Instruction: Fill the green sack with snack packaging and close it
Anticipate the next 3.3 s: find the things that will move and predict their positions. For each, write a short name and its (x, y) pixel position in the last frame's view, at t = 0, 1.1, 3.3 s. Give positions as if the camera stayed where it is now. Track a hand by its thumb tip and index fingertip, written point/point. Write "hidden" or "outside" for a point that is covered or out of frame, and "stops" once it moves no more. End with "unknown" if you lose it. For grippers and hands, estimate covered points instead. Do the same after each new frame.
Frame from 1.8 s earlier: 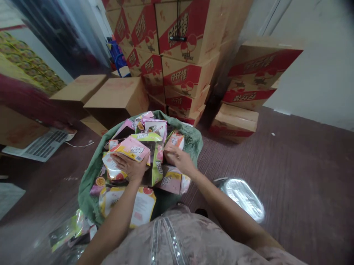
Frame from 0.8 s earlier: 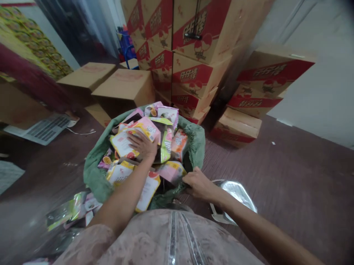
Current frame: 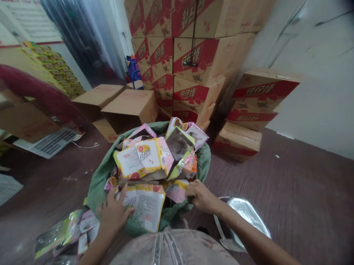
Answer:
green woven sack: (148, 177) (161, 172) (171, 164)
pink and yellow snack box: (143, 158) (146, 176) (153, 180)
left hand: (127, 205)/(121, 188) (173, 179)/(174, 166) (168, 140)/(171, 134)
right hand: (194, 200)/(193, 203) (206, 181)/(205, 179) (201, 139)/(202, 146)

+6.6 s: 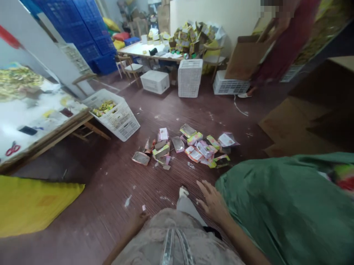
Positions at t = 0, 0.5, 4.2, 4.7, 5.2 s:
bunch of empty snack boxes: (159, 151) (159, 151) hidden (174, 146) (176, 149)
right hand: (201, 196)/(197, 182) (173, 155)/(167, 144) unknown

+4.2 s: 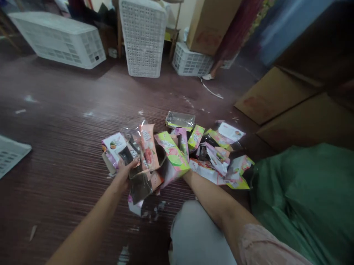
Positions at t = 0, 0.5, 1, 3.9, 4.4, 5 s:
bunch of empty snack boxes: hidden (155, 178) (162, 181) hidden hidden hidden

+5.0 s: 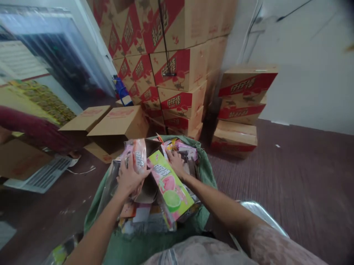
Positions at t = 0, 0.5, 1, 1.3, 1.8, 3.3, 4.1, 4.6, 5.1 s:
green woven sack: (149, 210) (149, 210) (149, 210) (149, 210) (149, 210) (149, 210) (166, 172) (176, 173) hidden
bunch of empty snack boxes: (152, 183) (146, 188) (147, 195) (150, 195) (143, 184) (150, 175) (151, 173) (159, 171) (162, 164)
left hand: (150, 169)/(131, 155) (144, 168)/(126, 161) (148, 188)/(136, 179) (153, 186)/(141, 179) (147, 175)/(135, 169) (141, 170)/(128, 165) (134, 222)/(138, 237) (101, 218)/(95, 213) unknown
right hand: (166, 160)/(166, 151) (157, 173)/(156, 161) (163, 185)/(161, 176) (166, 181)/(163, 173) (143, 182)/(141, 164) (146, 183)/(147, 171) (143, 175)/(144, 160) (152, 173)/(154, 157) (159, 166)/(159, 153)

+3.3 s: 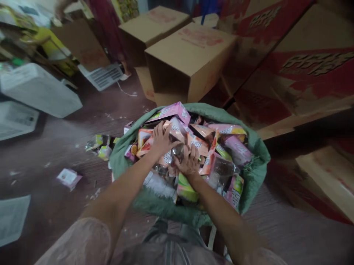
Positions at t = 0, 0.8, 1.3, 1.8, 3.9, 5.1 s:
green woven sack: (188, 163) (208, 176) (213, 171) hidden (170, 178) hidden
bunch of empty snack boxes: (185, 155) (189, 155) (202, 165) (214, 163) (178, 173) (191, 187)
left hand: (179, 142)/(169, 125) (150, 243)/(146, 256) (120, 170)/(117, 158) unknown
right hand: (175, 158)/(184, 147) (179, 152)/(191, 134) (192, 160)/(206, 142) (208, 162)/(220, 143) (197, 149)/(186, 146) unknown

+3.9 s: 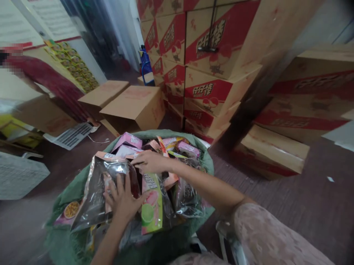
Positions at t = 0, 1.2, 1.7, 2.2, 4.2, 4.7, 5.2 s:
green woven sack: (133, 199) hidden (120, 202) (139, 189) (187, 167) stops
bunch of empty snack boxes: (138, 191) (140, 196) (138, 188) (136, 183) (132, 179) hidden hidden
left hand: (145, 190)/(125, 173) (174, 225)/(158, 194) unknown

